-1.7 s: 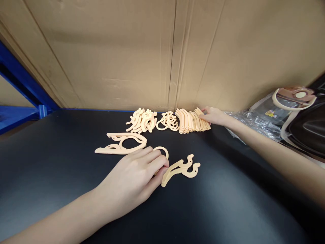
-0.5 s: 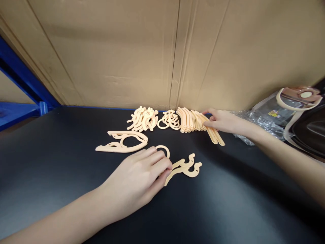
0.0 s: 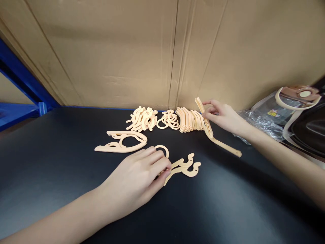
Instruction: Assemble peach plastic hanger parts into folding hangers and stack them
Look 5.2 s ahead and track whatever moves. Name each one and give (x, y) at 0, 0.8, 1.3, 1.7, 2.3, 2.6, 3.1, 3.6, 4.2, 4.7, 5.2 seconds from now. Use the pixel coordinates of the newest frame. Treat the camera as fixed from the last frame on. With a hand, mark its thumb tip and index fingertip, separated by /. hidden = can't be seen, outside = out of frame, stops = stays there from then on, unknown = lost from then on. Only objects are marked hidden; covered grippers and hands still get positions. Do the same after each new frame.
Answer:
peach grooved hanger arm: (204, 118) (183, 146) (191, 148) stops
peach grooved hanger arm: (205, 115) (184, 142) (190, 142) stops
peach grooved hanger arm: (226, 146) (225, 147) (225, 147) (219, 125) (208, 120) (208, 119) (208, 112) (204, 115) (212, 108) (206, 116) (200, 109)
left hand: (169, 170)/(167, 176) (169, 178)/(177, 171) (175, 173)/(178, 170) (174, 171)/(179, 169) (170, 171)/(176, 170) (170, 171)/(175, 172) (171, 172)/(176, 172) stops
right hand: (202, 115)/(200, 106) (186, 145)/(184, 142) (220, 145)/(223, 143) (218, 129)/(211, 120) (213, 122)/(208, 119) (213, 121)/(209, 119) (205, 117)/(210, 124) (196, 131)/(203, 124) (209, 109)/(205, 118) (200, 116)/(204, 124) (197, 110)/(197, 114)

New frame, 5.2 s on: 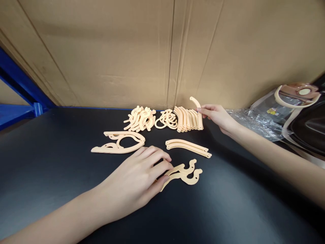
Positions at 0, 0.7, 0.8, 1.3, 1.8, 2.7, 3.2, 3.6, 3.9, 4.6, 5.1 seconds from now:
peach hanger hook: hidden hidden hidden hidden hidden hidden hidden hidden hidden (162, 159) (174, 177)
peach grooved hanger arm: (199, 108) (196, 112) (195, 114) (194, 116) (196, 119) (199, 114) (199, 117) stops
flat S-shaped peach hanger extension: (180, 167) (180, 167) (180, 167) (180, 167) (180, 167) (180, 167) (180, 167) (180, 167) (180, 167) (180, 167) (184, 174)
flat S-shaped peach hanger extension: (183, 177) (183, 177) (183, 177) (183, 177) (183, 177) (183, 177) (183, 177) (183, 177) (183, 177) (183, 177) (187, 186)
right hand: (195, 109)/(195, 113) (192, 111)/(192, 108) (191, 111)/(192, 107) (190, 111)/(191, 109) (178, 112)/(187, 107) (191, 110)/(198, 104) (191, 111)/(199, 106) (195, 109)/(202, 105) (196, 127)/(198, 121) (197, 173)/(190, 168) (200, 183)/(195, 180)

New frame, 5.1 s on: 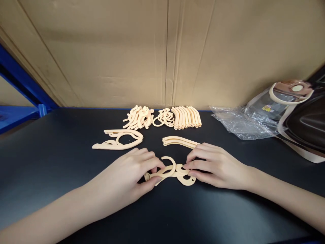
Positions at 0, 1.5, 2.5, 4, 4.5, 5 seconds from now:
peach hanger hook: (168, 169) (170, 160) (202, 138) (194, 148) (193, 149) (190, 153)
peach grooved hanger arm: (182, 143) (182, 143) (175, 149) (139, 159) (149, 160) (149, 162)
flat S-shaped peach hanger extension: (178, 167) (175, 178) (172, 180) stops
flat S-shaped peach hanger extension: (180, 178) (178, 185) stops
left hand: (160, 174)/(165, 174) (162, 166)/(166, 168) (162, 160)/(164, 147) (161, 165)/(163, 166) (165, 169)/(174, 162) (166, 172)/(177, 163)
right hand: (191, 174)/(187, 172) (191, 190)/(188, 175) (202, 137)/(202, 129) (191, 154)/(186, 153) (190, 153)/(186, 155) (186, 159)/(191, 166)

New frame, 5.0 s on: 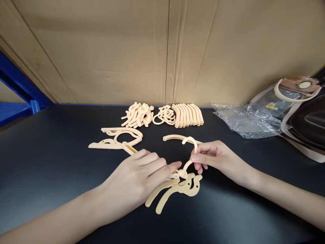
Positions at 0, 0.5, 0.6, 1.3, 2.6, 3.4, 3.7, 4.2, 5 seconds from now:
peach hanger hook: (193, 153) (194, 153) (194, 153) (197, 151) (155, 129) (155, 132) (160, 135) (166, 140) (168, 141)
peach grooved hanger arm: (150, 163) (152, 163) (152, 163) (147, 160) (141, 169) (132, 181) (134, 183) (136, 189) (135, 188)
peach grooved hanger arm: (180, 137) (180, 137) (180, 137) (180, 137) (185, 139) (186, 153) (187, 155) (186, 159) (183, 161)
left hand: (168, 175)/(179, 165) (167, 174)/(183, 163) (167, 174)/(183, 163) (163, 167)/(177, 156) (160, 153)/(161, 144) (160, 143)/(164, 147) (164, 147)/(170, 149) (168, 151)/(174, 156) (168, 158)/(177, 155)
right hand: (190, 160)/(195, 168) (189, 161)/(195, 167) (188, 160)/(194, 166) (191, 159)/(198, 166) (193, 143)/(192, 136) (192, 153)/(190, 155) (192, 155)/(188, 157) (188, 164)/(187, 157) (188, 161)/(186, 156)

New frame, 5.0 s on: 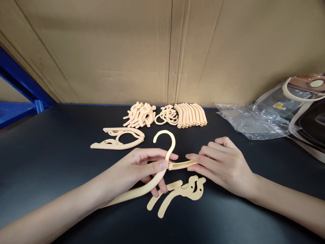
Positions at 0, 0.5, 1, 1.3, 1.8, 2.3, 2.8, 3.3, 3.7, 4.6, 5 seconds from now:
peach hanger hook: (171, 142) (168, 141) (171, 140) (174, 141) (181, 144) (185, 147) (203, 131) (196, 149) (195, 147) (196, 143) (194, 143)
peach grooved hanger arm: (137, 192) (145, 183) (152, 178) (156, 176) (115, 165) (118, 164) (187, 165) (196, 165) (196, 162) (199, 162) (199, 162)
peach grooved hanger arm: (187, 164) (187, 170) (186, 169) (187, 169) (193, 163) (192, 158) (207, 123) (194, 140) (191, 140) (196, 139) (196, 137)
flat S-shaped peach hanger extension: (177, 184) (177, 184) (177, 184) (177, 184) (177, 184) (177, 184) (177, 184) (177, 184) (178, 183) (169, 179) (170, 168)
left hand: (171, 161)/(180, 157) (173, 166)/(176, 170) (170, 164)/(177, 165) (169, 164)/(172, 175) (170, 175)/(173, 155) (174, 186)/(177, 166) (165, 168)/(172, 161) (166, 172)/(175, 167) (170, 189)/(178, 189) (166, 176)/(172, 174) (163, 169)/(162, 179)
right hand: (191, 163)/(189, 158) (192, 173)/(190, 165) (191, 173)/(191, 171) (191, 173)/(195, 173) (195, 168)/(197, 158) (192, 175)/(184, 163) (209, 141)/(209, 140) (206, 145)/(198, 152) (199, 151)/(194, 153) (193, 165)/(190, 163) (194, 165)/(189, 163)

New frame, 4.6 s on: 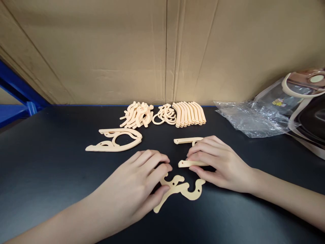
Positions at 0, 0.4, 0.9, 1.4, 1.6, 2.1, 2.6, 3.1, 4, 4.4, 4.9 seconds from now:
peach hanger hook: (194, 143) (193, 143) (194, 143) (194, 142) (195, 143) (197, 141) (199, 145) (196, 145) (193, 147) (186, 152) (193, 143)
peach grooved hanger arm: (198, 163) (197, 163) (197, 163) (197, 163) (197, 164) (197, 162) (198, 165) (197, 166) (195, 168) (189, 176) (195, 165)
peach grooved hanger arm: (194, 140) (194, 138) (197, 137) (197, 135) (197, 135) (200, 130) (202, 134) (200, 134) (197, 136) (190, 143) (198, 132)
flat S-shaped peach hanger extension: (168, 182) (168, 170) (159, 182) (166, 172) (166, 171) (168, 169) (170, 174) (170, 175) (170, 177) (171, 173) (167, 172)
left hand: (164, 179)/(170, 176) (161, 171)/(160, 182) (167, 177)/(163, 175) (163, 173)/(157, 183) (163, 177)/(147, 193) (166, 175)/(162, 183) (167, 180)/(160, 190) (167, 181)/(161, 192) (165, 183)/(160, 190) (160, 179)/(159, 188) (165, 177)/(157, 186)
right hand: (192, 166)/(188, 164) (192, 166)/(188, 164) (193, 167)/(189, 166) (193, 168)/(190, 167) (193, 170)/(189, 168) (195, 167)/(186, 165) (194, 171)/(191, 171) (193, 171)/(192, 174) (193, 171)/(190, 175) (191, 182)/(186, 185) (192, 169)/(184, 169)

